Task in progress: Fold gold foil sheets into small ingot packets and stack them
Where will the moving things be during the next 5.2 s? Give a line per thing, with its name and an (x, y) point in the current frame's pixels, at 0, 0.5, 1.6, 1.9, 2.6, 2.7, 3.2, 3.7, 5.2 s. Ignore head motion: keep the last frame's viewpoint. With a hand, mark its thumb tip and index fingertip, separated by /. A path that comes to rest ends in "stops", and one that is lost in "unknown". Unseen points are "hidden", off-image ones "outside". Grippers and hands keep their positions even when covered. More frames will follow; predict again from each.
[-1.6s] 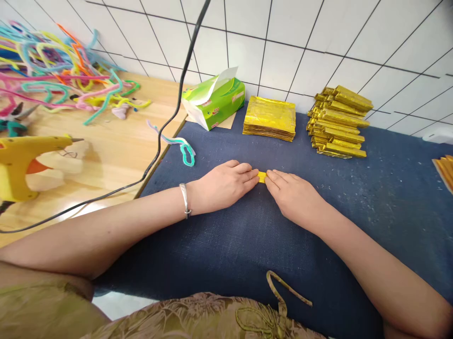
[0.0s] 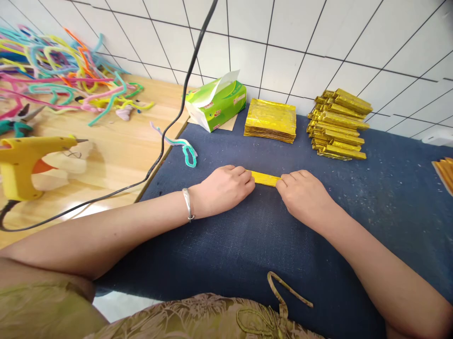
folded gold foil sheet: (265, 179) (263, 177) (259, 188) (260, 190) (263, 189) (262, 190) (262, 186) (263, 188) (264, 180)
left hand: (247, 188)/(249, 186) (252, 180)/(252, 175) (254, 186)/(249, 189) (255, 188)/(250, 190) (259, 191)/(255, 189) (258, 189)/(253, 190) (256, 185)/(249, 185) (254, 183)/(250, 185) (249, 173)/(254, 174)
right hand: (283, 188)/(282, 190) (281, 184)/(278, 183) (269, 192)/(265, 187) (270, 192)/(269, 192) (267, 193)/(271, 194) (266, 195)/(272, 195) (270, 190)/(274, 191) (273, 186)/(274, 190) (288, 169)/(277, 169)

